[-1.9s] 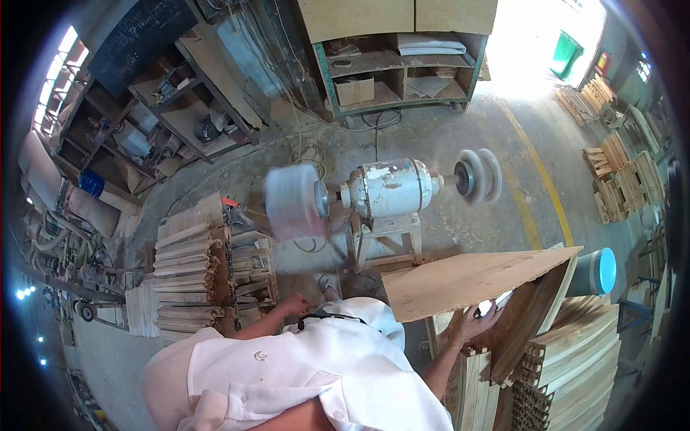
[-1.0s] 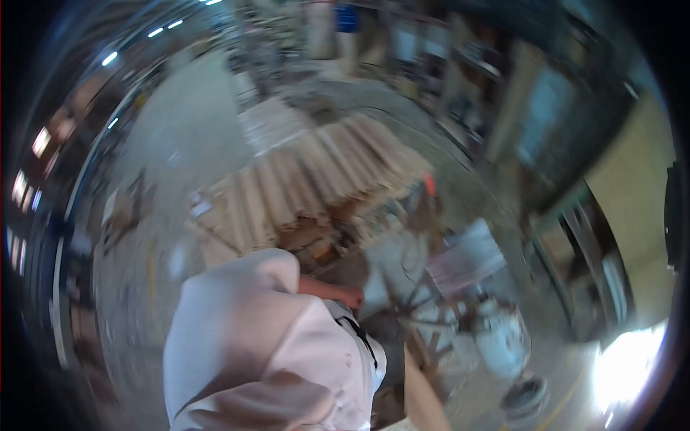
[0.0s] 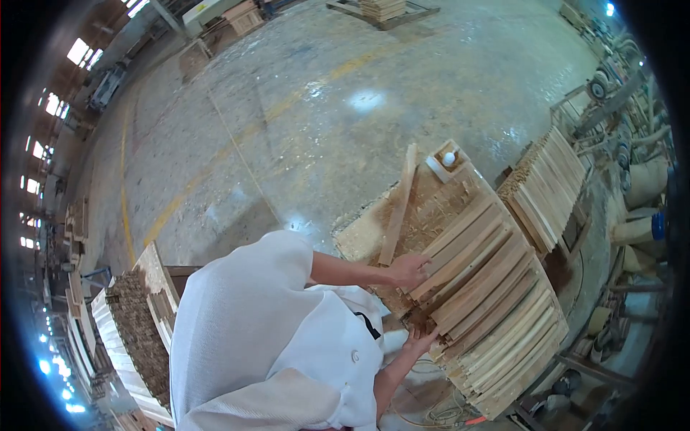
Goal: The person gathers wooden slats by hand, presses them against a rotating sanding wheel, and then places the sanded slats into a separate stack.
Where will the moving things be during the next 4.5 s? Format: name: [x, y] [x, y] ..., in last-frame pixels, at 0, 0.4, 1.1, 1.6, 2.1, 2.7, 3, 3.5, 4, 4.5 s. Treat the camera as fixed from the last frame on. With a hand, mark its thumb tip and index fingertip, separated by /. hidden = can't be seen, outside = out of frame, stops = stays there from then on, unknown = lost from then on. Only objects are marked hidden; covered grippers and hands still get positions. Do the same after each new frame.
bundle of curved wooden slats: [461, 262] [467, 266] [487, 279] [485, 277] [474, 281] [475, 279] [464, 280] [464, 287] [481, 303] [482, 316]
left hand: [428, 277]/[430, 266] [436, 289]/[442, 273] [459, 302]/[452, 290] [456, 279]/[456, 291] [439, 294]/[438, 308] [428, 307]/[426, 294] [460, 281]/[454, 288] [466, 292]/[460, 300] [477, 307]/[472, 312] [476, 316]/[469, 326]
right hand: [441, 327]/[431, 325] [452, 324]/[436, 323] [450, 328]/[437, 317] [452, 321]/[433, 315] [448, 302]/[442, 301] [444, 299]/[443, 298] [434, 299]/[435, 294] [442, 354]/[461, 355] [445, 357]/[440, 350] [447, 345]/[436, 338]

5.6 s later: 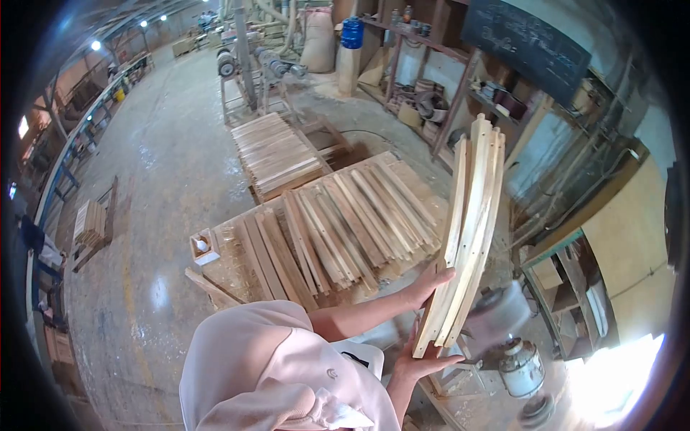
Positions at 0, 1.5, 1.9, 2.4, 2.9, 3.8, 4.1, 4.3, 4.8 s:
bundle of curved wooden slats: [466, 237] [493, 336] [490, 338] [489, 333] [501, 313] [496, 334] [485, 345] [508, 319] [483, 339]
left hand: [451, 270]/[463, 259] [488, 343]/[483, 342] [481, 341]/[479, 336] [502, 338]/[518, 321] [521, 317]/[529, 298] [519, 342]/[528, 320] [506, 354]/[518, 331] [528, 323]/[536, 301] [500, 347]/[514, 324]
right hand: [463, 357]/[449, 325] [471, 360]/[454, 352] [469, 360]/[454, 352] [455, 359]/[445, 351] [478, 338]/[467, 331] [482, 362]/[465, 346] [456, 370]/[442, 361] [488, 343]/[475, 336] [451, 368]/[438, 361]

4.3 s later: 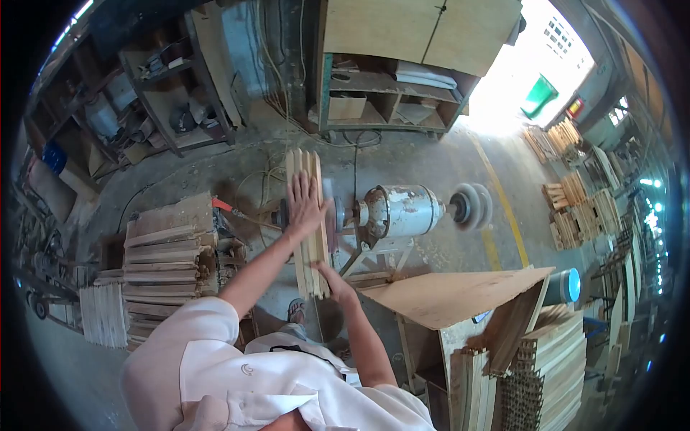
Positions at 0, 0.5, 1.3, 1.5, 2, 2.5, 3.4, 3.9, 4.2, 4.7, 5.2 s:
bundle of curved wooden slats: [307, 224] [309, 266] [314, 269] [310, 236] [313, 269] [307, 222] [308, 231] [313, 247] [313, 238] [346, 285] [313, 262]
left hand: [331, 200]/[313, 175] [332, 252]/[314, 223] [340, 247]/[325, 218] [333, 211]/[316, 185] [336, 252]/[316, 225] [330, 197]/[312, 174] [331, 208]/[312, 182] [336, 231]/[317, 201] [334, 250]/[342, 215] [333, 307]/[363, 279] [322, 251]/[305, 247]
right hand: [315, 264]/[305, 268] [318, 317]/[310, 317] [323, 311]/[307, 312] [316, 277]/[307, 279] [320, 317]/[314, 318] [312, 261]/[303, 263] [317, 271]/[307, 273] [322, 291]/[305, 295] [326, 274]/[303, 280] [403, 319]/[362, 321] [311, 323]/[313, 307]

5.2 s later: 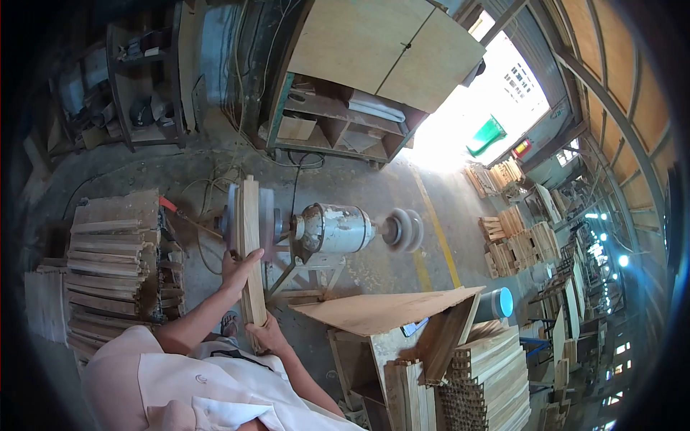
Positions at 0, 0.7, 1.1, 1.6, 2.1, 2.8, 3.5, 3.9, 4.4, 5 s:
bundle of curved wooden slats: [251, 264] [246, 268] [241, 234] [251, 255] [247, 262] [244, 231] [248, 232] [246, 266] [246, 250] [255, 274]
left hand: [261, 253]/[245, 249] [258, 262]/[251, 231] [253, 218]/[247, 194] [275, 219]/[261, 192] [272, 230]/[255, 205] [271, 221]/[255, 197] [278, 207]/[262, 183] [275, 238]/[258, 211] [276, 249]/[275, 217] [237, 304]/[276, 298]
right hand: [247, 324]/[249, 310] [251, 313]/[242, 313] [245, 265]/[235, 272] [268, 292]/[238, 292] [258, 302]/[244, 305] [252, 262]/[247, 262] [258, 260]/[236, 262] [255, 302]/[244, 301] [256, 287]/[240, 285] [271, 313]/[255, 315]

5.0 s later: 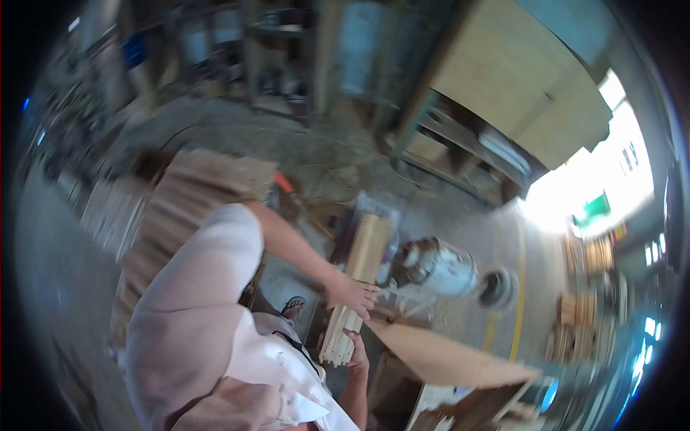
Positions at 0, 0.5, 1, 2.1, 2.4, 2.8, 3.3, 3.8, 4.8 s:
bundle of curved wooden slats: [355, 289] outside hidden outside outside outside outside outside outside
left hand: [326, 311]/[367, 320] outside unknown
right hand: [354, 330]/[335, 324] outside/[368, 429] unknown

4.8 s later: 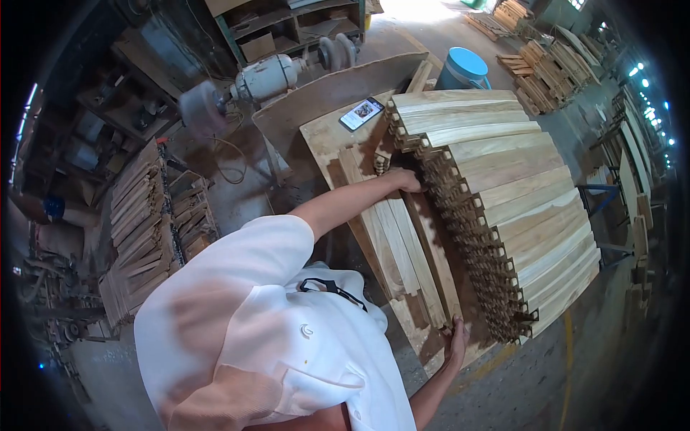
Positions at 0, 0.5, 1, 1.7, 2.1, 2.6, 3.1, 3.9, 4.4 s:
bundle of curved wooden slats: [431, 259] [436, 274] [393, 200] stops
left hand: [428, 192]/[415, 183] [443, 247]/[424, 232] [441, 246]/[427, 232] [223, 235]/[224, 242] [193, 235]/[195, 239] [207, 223]/[209, 225] [213, 195]/[213, 201] [216, 187]/[217, 191] [215, 191]/[213, 196]
right hand: [458, 317]/[451, 318] [454, 316]/[447, 318] [456, 300]/[464, 303] [295, 152]/[308, 140] [331, 131]/[353, 127] [331, 128]/[353, 124] [347, 112]/[366, 108] [348, 119]/[365, 116] [346, 117]/[361, 115]

